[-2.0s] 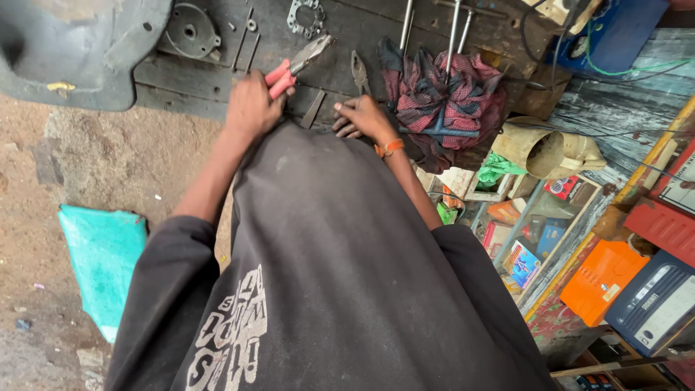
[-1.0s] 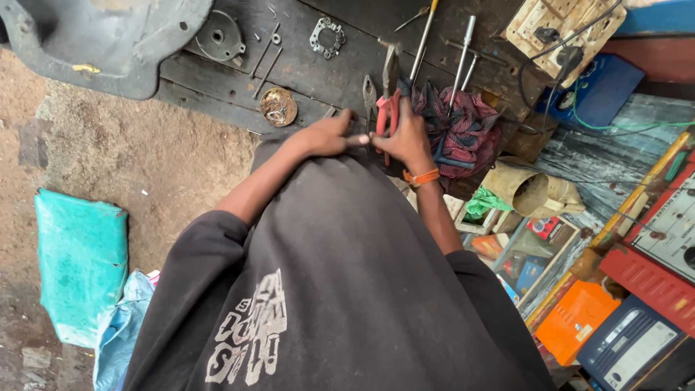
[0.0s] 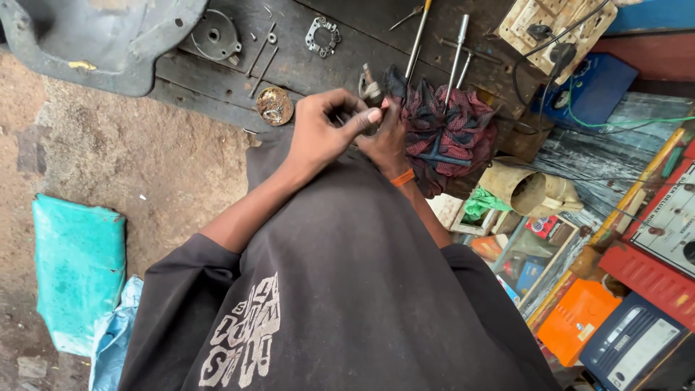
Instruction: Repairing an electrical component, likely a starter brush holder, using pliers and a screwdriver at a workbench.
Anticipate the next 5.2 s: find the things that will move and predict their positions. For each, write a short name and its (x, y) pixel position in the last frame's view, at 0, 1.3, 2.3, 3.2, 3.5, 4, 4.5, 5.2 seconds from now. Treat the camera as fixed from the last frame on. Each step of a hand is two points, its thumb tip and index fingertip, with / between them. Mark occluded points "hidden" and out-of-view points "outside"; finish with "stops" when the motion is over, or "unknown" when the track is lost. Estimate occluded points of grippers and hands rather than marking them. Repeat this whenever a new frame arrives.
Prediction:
red-handled combination pliers: (375, 98) (372, 114) (368, 122) (355, 123) (354, 121) (358, 122) (363, 136) (362, 133)
small carbon brush with copper lead: (366, 74) (358, 81) (357, 81) (340, 86) (337, 85) hidden hidden (333, 84)
left hand: (377, 114)/(364, 114) (316, 136)/(303, 138) (330, 93)/(332, 99) (292, 112)/(297, 128) (288, 111)/(291, 122) (322, 90)/(320, 82) (332, 88)/(327, 83) (318, 94)/(314, 80)
right hand: (350, 125)/(382, 97) (389, 148)/(383, 125) (376, 158)/(368, 123) (366, 154)/(362, 120) (366, 153)/(369, 129) (371, 151)/(371, 125) (368, 166)/(374, 146) (372, 169)/(377, 144)

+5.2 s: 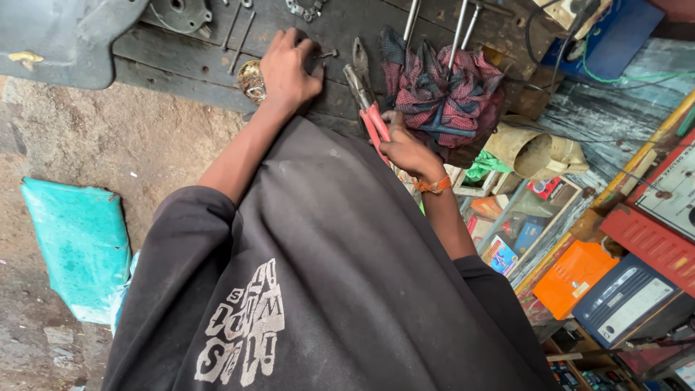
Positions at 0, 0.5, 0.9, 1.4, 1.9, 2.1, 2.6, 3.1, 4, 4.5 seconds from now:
red-handled combination pliers: (367, 106) (355, 95) (353, 94) (353, 93) (353, 92) (353, 91) (355, 85) (361, 47) (325, 52) (327, 86)
small carbon brush with copper lead: (333, 53) (338, 52) (339, 53) (336, 50) (336, 49) (336, 47) (340, 39) (344, 29) (351, 12) (353, 45)
left hand: (318, 66)/(312, 51) (325, 65)/(322, 49) (328, 63)/(322, 53) (325, 59)/(323, 54) (324, 56)/(320, 52) (324, 56)/(323, 52) (323, 60)/(318, 55) (379, 80)/(357, 74) (333, 85)/(312, 88) (334, 117)/(320, 108)
right hand: (380, 145)/(383, 117) (366, 134)/(372, 107) (363, 133)/(370, 106) (365, 132)/(371, 105) (365, 132)/(370, 106) (365, 131)/(368, 105) (352, 105)/(364, 113) (346, 68)/(342, 92) (354, 82)/(349, 72) outside

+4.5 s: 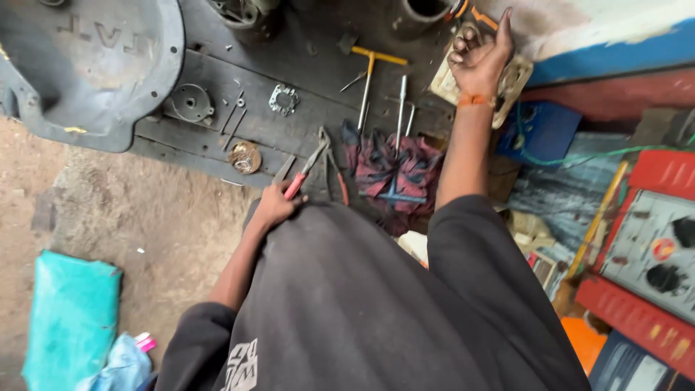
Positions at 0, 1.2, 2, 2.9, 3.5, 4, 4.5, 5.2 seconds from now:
red-handled combination pliers: (303, 173) (227, 217) (225, 223) (265, 174) (277, 144) (280, 158) (272, 168) (258, 190)
orange-handled soldering iron: (469, 10) (294, 137) (296, 132) (356, 112) (360, 117) (357, 117) (357, 117) (343, 81)
small carbon brush with copper lead: (326, 141) (228, 181) (227, 186) (287, 146) (303, 120) (302, 133) (289, 139) (270, 159)
left hand: (307, 198)/(297, 190) (246, 235)/(236, 236) (241, 242)/(232, 243) (263, 197)/(253, 190) (269, 170)/(257, 160) (269, 184)/(261, 180) (269, 193)/(257, 192) (259, 212)/(247, 213)
right hand: (511, 11)/(485, 16) (318, 123)/(311, 129) (320, 116)/(312, 124) (394, 101)/(381, 113) (395, 105)/(385, 116) (392, 102)/(379, 115) (402, 103)/(379, 118) (379, 66)/(362, 85)

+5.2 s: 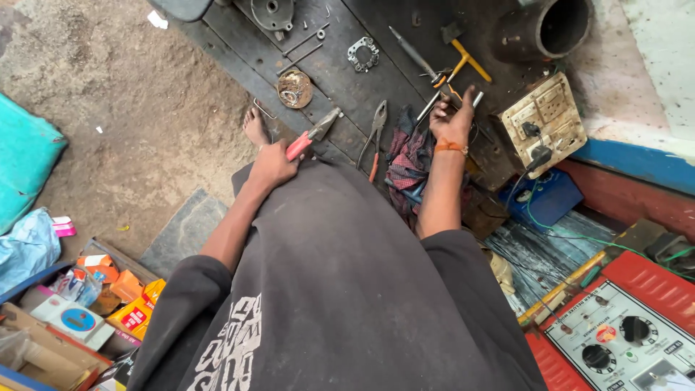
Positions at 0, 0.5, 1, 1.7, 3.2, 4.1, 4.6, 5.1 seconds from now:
red-handled combination pliers: (311, 136) (295, 141) (286, 144) (285, 154) stops
orange-handled soldering iron: (438, 79) (447, 71) (427, 54) (405, 32) (403, 34) (406, 38) stops
small carbon brush with copper lead: (340, 113) (321, 115) (311, 113) (310, 124) stops
left hand: (302, 157)/(287, 152) (288, 161)/(276, 159) (285, 166)/(274, 160) (285, 175)/(272, 172) stops
right hand: (478, 86)/(452, 94) (462, 73)/(474, 68) (438, 69)/(442, 53) (417, 45)/(422, 33) (416, 45)/(419, 31) (416, 50)/(422, 40) (416, 53)/(421, 37) (418, 56)/(423, 42)

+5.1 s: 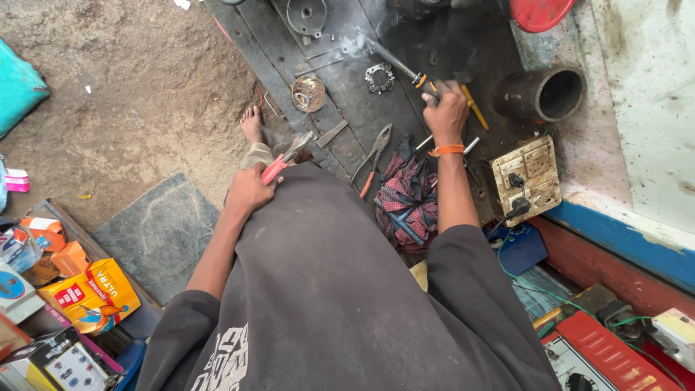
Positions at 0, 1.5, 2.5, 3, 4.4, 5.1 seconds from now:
red-handled combination pliers: (285, 157) (352, 110) (350, 115) stops
orange-handled soldering iron: (419, 80) (435, 146) (433, 142) stops
small carbon brush with copper lead: (313, 135) (385, 108) (382, 114) stops
left hand: (281, 179)/(269, 172) (330, 127)/(316, 108) (329, 134)/(316, 118) (332, 134)/(318, 118) (331, 135)/(316, 118) (330, 137)/(312, 120)
right hand: (425, 95)/(432, 83) (438, 159)/(448, 151) (439, 155)/(447, 145) (438, 156)/(446, 146) (439, 155)/(445, 145) (443, 153)/(450, 143)

